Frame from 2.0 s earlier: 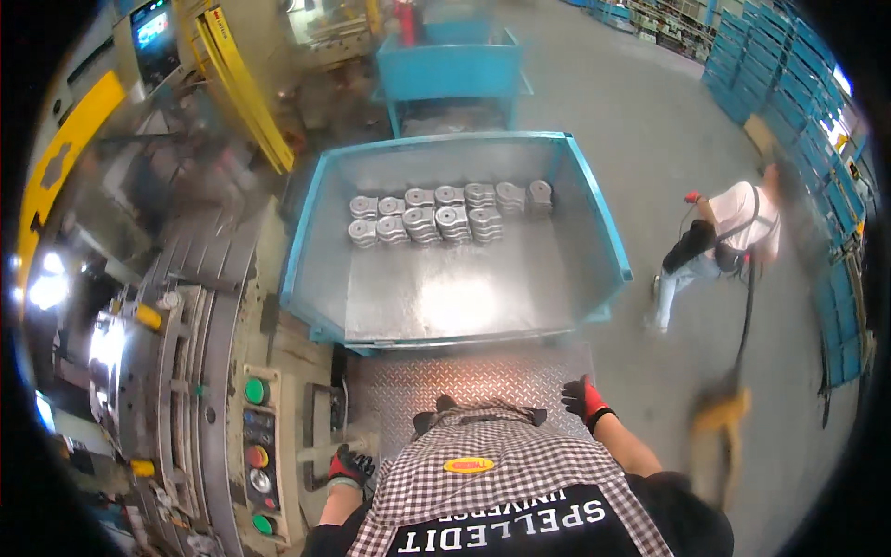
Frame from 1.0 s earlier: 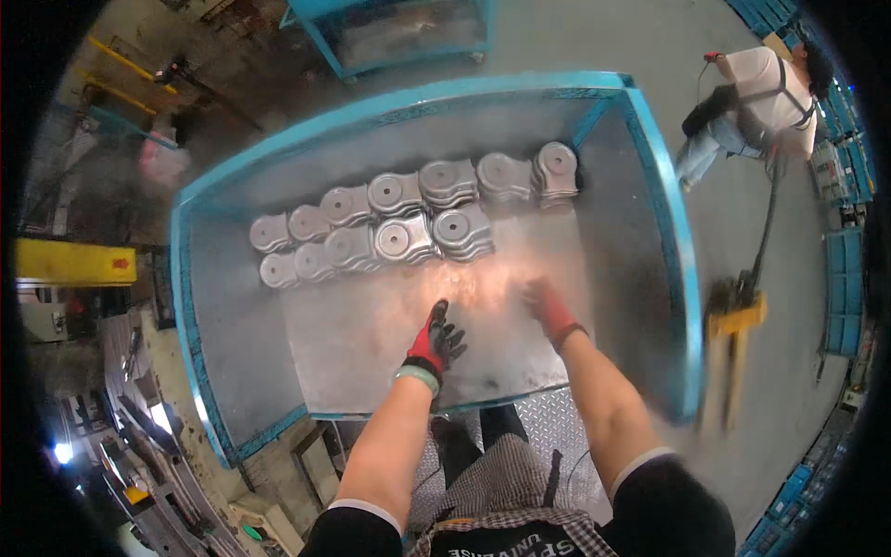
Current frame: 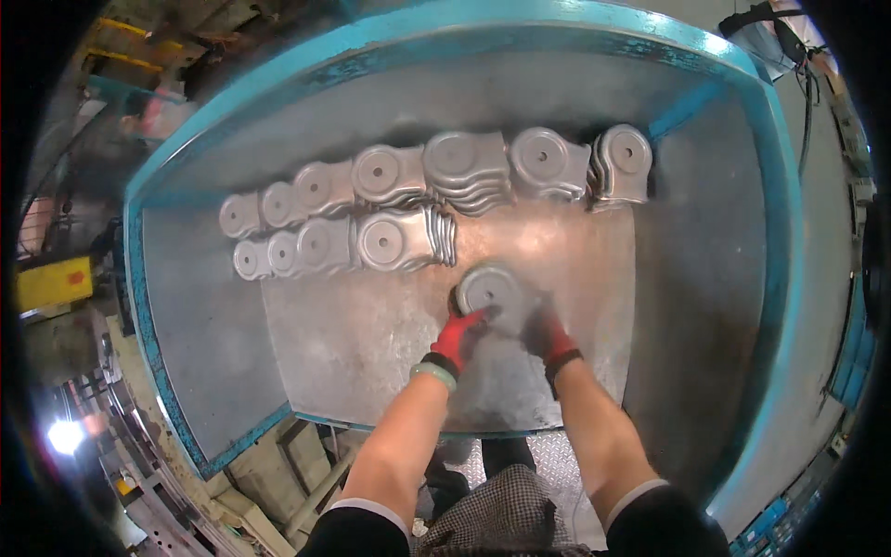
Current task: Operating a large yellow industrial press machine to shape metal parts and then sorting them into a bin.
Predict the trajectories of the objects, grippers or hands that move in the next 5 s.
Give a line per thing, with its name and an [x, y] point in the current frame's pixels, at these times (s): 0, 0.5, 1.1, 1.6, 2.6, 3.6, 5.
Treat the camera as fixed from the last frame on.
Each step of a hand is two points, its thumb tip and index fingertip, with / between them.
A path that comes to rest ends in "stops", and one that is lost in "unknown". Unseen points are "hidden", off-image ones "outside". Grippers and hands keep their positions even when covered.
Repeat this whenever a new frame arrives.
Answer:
stack of stamped metal parts: [494, 298] [502, 352] [258, 513] [177, 486] [174, 486] [181, 491] [181, 491]
left hand: [486, 310]/[478, 292] [499, 399]/[478, 352] [257, 540]/[230, 503] [172, 497]/[172, 489] [172, 497]/[177, 492] [204, 521]/[203, 506] [623, 153]/[628, 125]
right hand: [543, 288]/[515, 287] [563, 343]/[536, 330] [279, 497]/[261, 484] [175, 483]/[174, 479] [158, 487]/[157, 469] [258, 480]/[252, 459] [620, 189]/[606, 186]

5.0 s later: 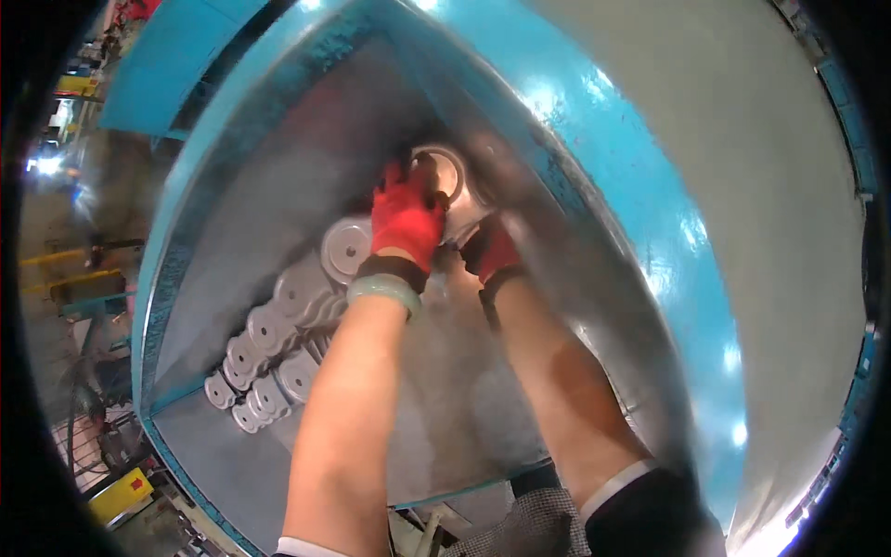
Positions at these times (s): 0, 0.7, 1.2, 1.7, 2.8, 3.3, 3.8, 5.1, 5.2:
stack of stamped metal parts: [448, 189] [530, 399] [473, 503] outside outside outside stops
left hand: [436, 197]/[425, 161] [526, 387]/[507, 339] [498, 488]/[466, 456] outside outside outside outside outside outside
right hand: [488, 208]/[474, 214] [528, 385]/[539, 354] [508, 463]/[511, 434] outside/[342, 556] [276, 556]/[282, 548] outside outside outside outside

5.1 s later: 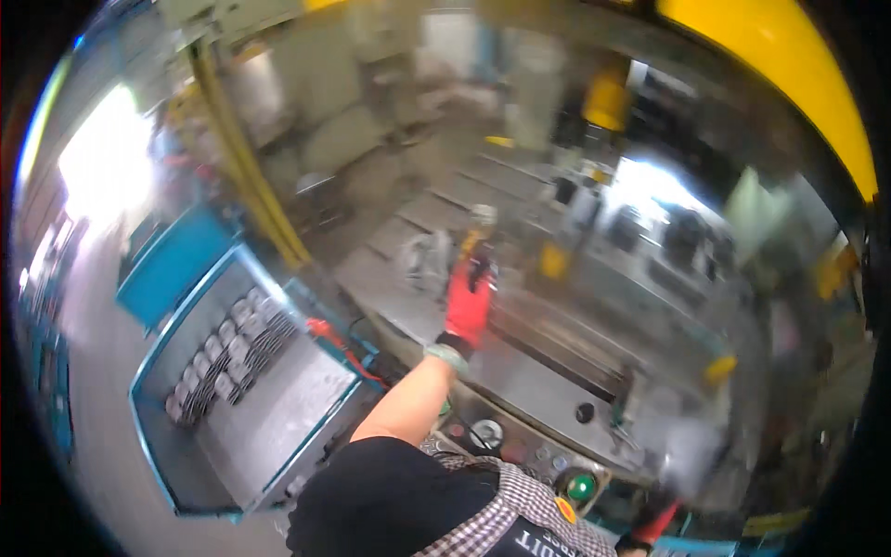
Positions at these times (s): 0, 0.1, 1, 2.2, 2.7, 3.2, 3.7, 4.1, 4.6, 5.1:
orange air blow gun with hose: [322, 330] [322, 330] [308, 295] [646, 268] [669, 222] [709, 196] [699, 179] [689, 183] [686, 180] [686, 169]
left hand: [492, 272]/[479, 255] [378, 265]/[361, 259] [320, 305]/[316, 289] [654, 287]/[631, 274] [681, 245]/[655, 217] [713, 220]/[707, 188] [706, 203]/[687, 178] [692, 209]/[677, 184] [692, 207]/[675, 170] [691, 195]/[674, 163]
right hand: [679, 495]/[678, 477] [668, 488]/[668, 477] [655, 536]/[642, 527] outside/[602, 548] outside/[566, 556] outside/[577, 554] outside outside/[563, 556] outside/[564, 550] outside/[555, 551]

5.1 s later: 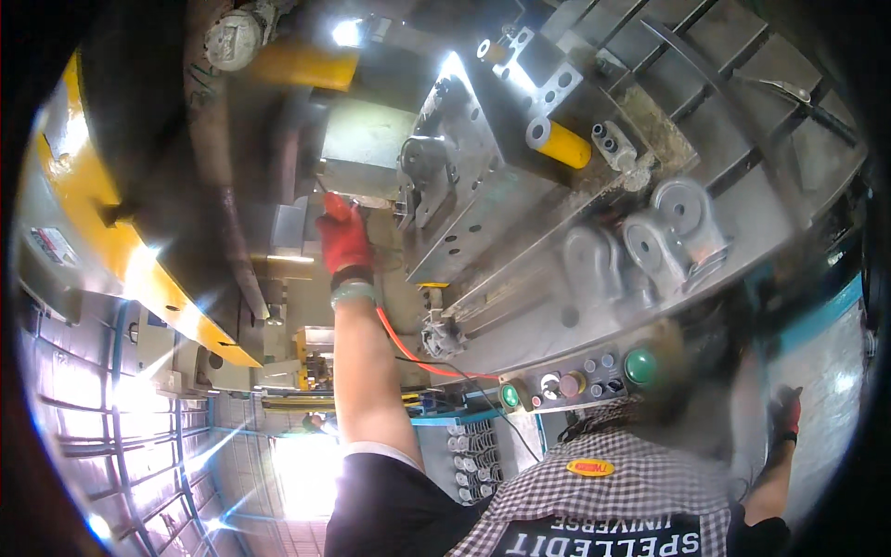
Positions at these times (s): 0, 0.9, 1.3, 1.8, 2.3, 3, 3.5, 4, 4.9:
orange air blow gun with hose: [334, 206] [348, 187] [361, 207] [364, 344] [425, 439] [470, 421] [459, 423] stops
stamped metal part with round head: hidden hidden hidden hidden hidden hidden hidden [685, 224] [720, 247]
left hand: [352, 204]/[333, 216] [364, 190]/[336, 194] [374, 217]/[346, 211] [373, 350]/[370, 334] [431, 433]/[434, 431] [472, 410]/[480, 415] [514, 433]/[512, 433] [530, 445]/[533, 444] [523, 402]/[527, 392]
right hand: [799, 387]/[783, 384] [798, 394]/[785, 389] [801, 395]/[785, 392] [808, 372]/[790, 374] [811, 321]/[796, 320] [737, 319]/[711, 298] [685, 276]/[696, 270] [676, 297]/[684, 282] [738, 314]/[713, 290]

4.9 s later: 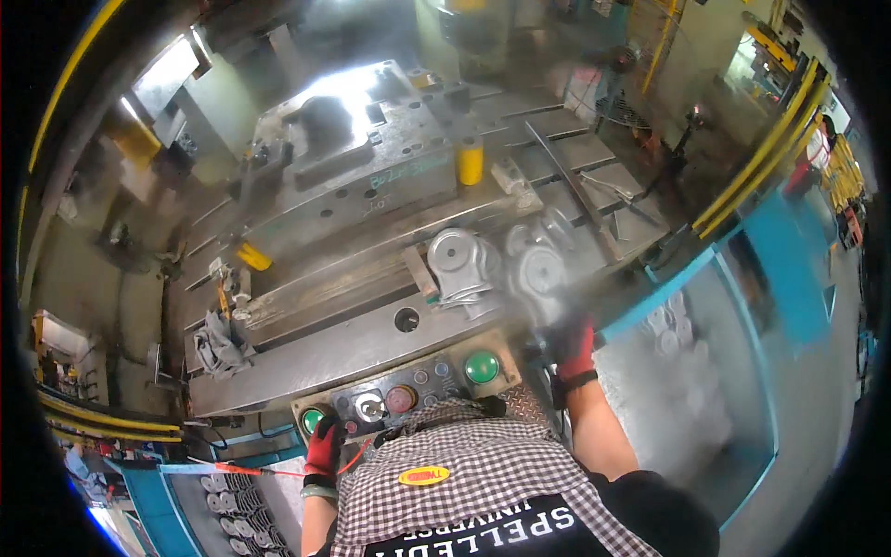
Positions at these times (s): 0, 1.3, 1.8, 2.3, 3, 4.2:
stamped metal part with round head: [539, 278] [523, 243] [393, 135] [353, 117] [344, 122] hidden
left hand: [336, 426]/[336, 416] [328, 430]/[325, 420] [323, 430]/[318, 423] [318, 444]/[315, 438] [350, 434]/[324, 425] [346, 428]/[326, 419]
right hand: [584, 300]/[557, 290] [552, 255]/[522, 245] [441, 156]/[399, 147] [350, 91]/[324, 96] [500, 384]/[497, 368] [494, 387]/[496, 370]

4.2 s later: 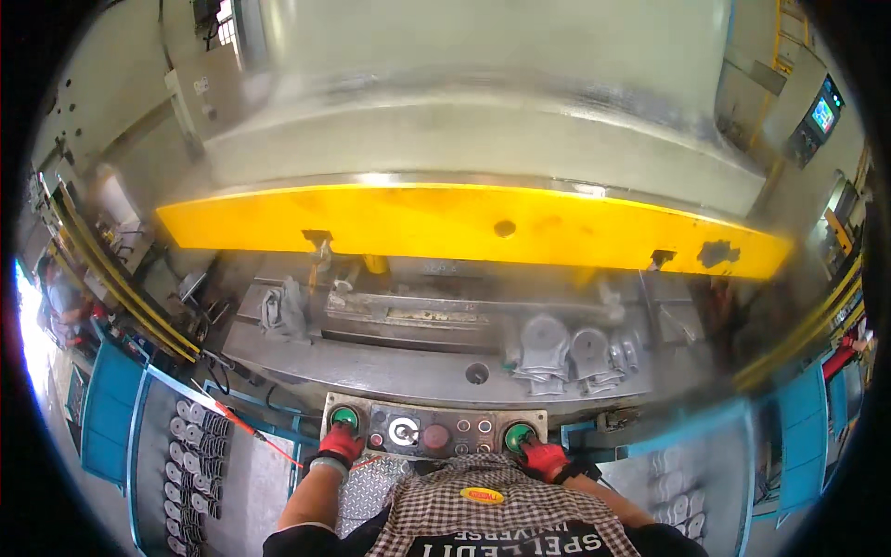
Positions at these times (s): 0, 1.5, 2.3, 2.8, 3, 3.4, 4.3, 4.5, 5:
stamped metal part with round head: hidden [428, 185] [454, 356] stops
stamped metal part with round head: hidden [626, 353] [580, 256] [496, 182] [482, 180] stops
left hand: [363, 441]/[347, 424] [445, 187]/[455, 181] [469, 388]/[461, 355] [380, 380]/[367, 361] [376, 388]/[368, 375] [369, 423]/[359, 415] [369, 439]/[350, 420] [370, 439]/[350, 417] [402, 381]/[390, 378]
right hand: [516, 460]/[523, 446] [666, 366]/[653, 359] [612, 299]/[595, 283] [492, 177]/[485, 158] [516, 190]/[482, 183] [502, 447]/[511, 441] [508, 459]/[516, 447] stops

